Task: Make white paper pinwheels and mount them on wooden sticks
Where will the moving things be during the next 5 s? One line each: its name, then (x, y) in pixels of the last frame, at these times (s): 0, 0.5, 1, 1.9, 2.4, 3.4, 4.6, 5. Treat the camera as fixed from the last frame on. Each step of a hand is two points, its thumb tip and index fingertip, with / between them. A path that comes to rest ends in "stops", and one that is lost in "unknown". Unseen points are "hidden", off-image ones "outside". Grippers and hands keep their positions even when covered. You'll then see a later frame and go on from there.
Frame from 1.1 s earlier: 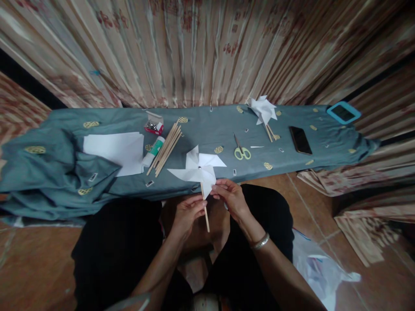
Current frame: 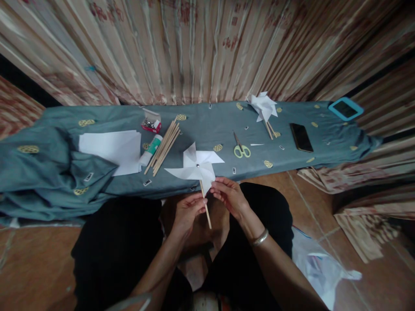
left hand: (210, 200)/(205, 195) (210, 199)/(205, 194) (211, 198)/(206, 194) (212, 199)/(207, 194) (206, 195)/(202, 193) (193, 184)/(196, 178) (197, 172)/(197, 169) (193, 179)/(193, 171)
right hand: (211, 183)/(213, 182) (210, 183)/(213, 181) (205, 186)/(209, 187) (204, 183)/(207, 187) (203, 182)/(207, 186) (202, 180)/(205, 186) (203, 178)/(204, 185) (198, 179)/(201, 186)

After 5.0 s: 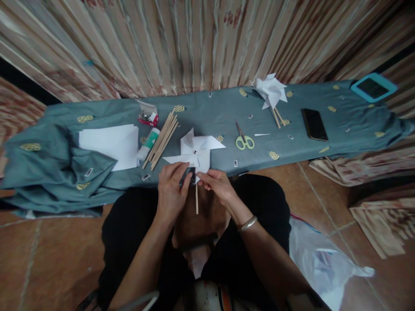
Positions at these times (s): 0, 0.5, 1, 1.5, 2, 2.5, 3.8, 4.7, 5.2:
left hand: (190, 173)/(190, 165) (195, 196)/(194, 192) (198, 195)/(196, 192) (199, 195)/(197, 192) (200, 194)/(198, 191) (199, 185)/(198, 183) (198, 178)/(198, 179) (194, 182)/(194, 171) (193, 176)/(196, 172)
right hand: (195, 173)/(199, 180) (194, 173)/(198, 179) (198, 172)/(201, 183) (200, 171)/(202, 180) (197, 173)/(201, 181) (197, 173)/(200, 182) (192, 166)/(191, 166) (191, 162)/(189, 162) (198, 167)/(194, 162)

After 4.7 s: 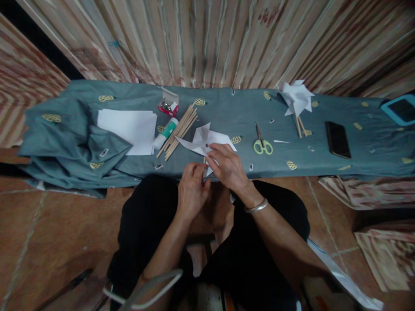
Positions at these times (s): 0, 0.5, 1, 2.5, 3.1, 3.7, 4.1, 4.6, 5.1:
left hand: (206, 178)/(207, 167) (206, 173)/(209, 169) (205, 180)/(201, 173) (217, 178)/(210, 175) (218, 178)/(211, 175) (212, 178)/(209, 175) (200, 163)/(204, 153) (201, 155)/(203, 151) (200, 150)/(201, 147)
right hand: (207, 158)/(204, 157) (213, 163)/(209, 158) (214, 164)/(211, 165) (217, 157)/(212, 157) (220, 151)/(214, 153) (217, 165)/(210, 163) (218, 166)/(211, 154) (221, 161)/(214, 156) (221, 157)/(215, 154)

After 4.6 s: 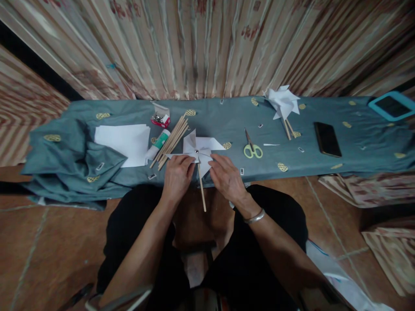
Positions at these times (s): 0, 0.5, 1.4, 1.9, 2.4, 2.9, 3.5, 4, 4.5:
white paper pinwheel on a wooden stick: (198, 152) (198, 152) (197, 152) (197, 152) (197, 152) (197, 152) (224, 125) (219, 121) (218, 116)
small metal thumbtack: (198, 151) (197, 151) (197, 151) (197, 151) (197, 151) (197, 151) (225, 123) (220, 119) (218, 113)
left hand: (193, 163)/(195, 159) (191, 159)/(193, 155) (193, 162)/(196, 159) (194, 164)/(197, 162) (191, 184)/(191, 172) (206, 192)/(202, 189) (221, 172)/(215, 168) (217, 166)/(212, 163) (214, 163)/(210, 159)
right hand: (211, 168)/(205, 164) (211, 164)/(206, 162) (213, 161)/(210, 160) (212, 162)/(208, 162) (212, 165)/(208, 161) (227, 146)/(224, 144) (256, 124)/(250, 121) (243, 130)/(239, 137) (227, 140)/(225, 150)

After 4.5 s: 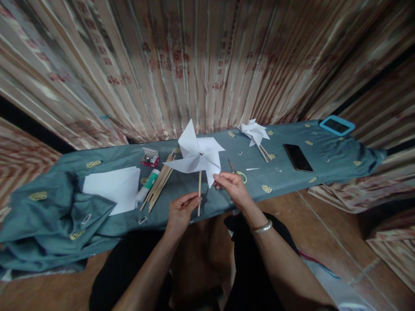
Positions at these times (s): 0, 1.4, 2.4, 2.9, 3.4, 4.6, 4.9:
white paper pinwheel on a wooden stick: (202, 155) (203, 158) (220, 175) (213, 176) (196, 165) stops
small metal thumbtack: (202, 154) (203, 155) (223, 175) hidden hidden hidden hidden
left hand: (204, 198)/(200, 194) (206, 201)/(200, 196) (203, 218)/(203, 213) (197, 196)/(193, 188) (199, 168)/(194, 166) (184, 158)/(195, 168) (199, 172)/(199, 171)
right hand: (212, 176)/(213, 184) (213, 177)/(214, 180) (226, 176)/(224, 171) (216, 177)/(215, 172) (196, 166)/(198, 165) stops

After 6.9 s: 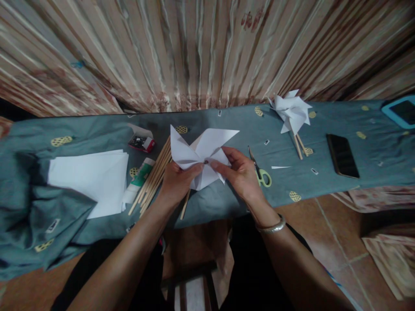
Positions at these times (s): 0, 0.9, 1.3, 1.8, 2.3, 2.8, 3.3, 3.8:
small metal thumbtack: (206, 162) (209, 164) hidden hidden hidden hidden (233, 182) (233, 182)
left hand: (206, 164)/(203, 159) (207, 166)/(207, 165) (205, 167)/(206, 169) (208, 168)/(208, 166) (205, 168)/(204, 168) (201, 163)/(197, 157) (209, 171)/(208, 167) (209, 170)/(208, 167)
right hand: (211, 162)/(214, 153) (213, 166)/(208, 165) (213, 167)/(208, 167) (212, 169)/(205, 166) (213, 169)/(207, 168) (230, 165)/(228, 165) (238, 138)/(235, 143) (216, 157)/(223, 147)

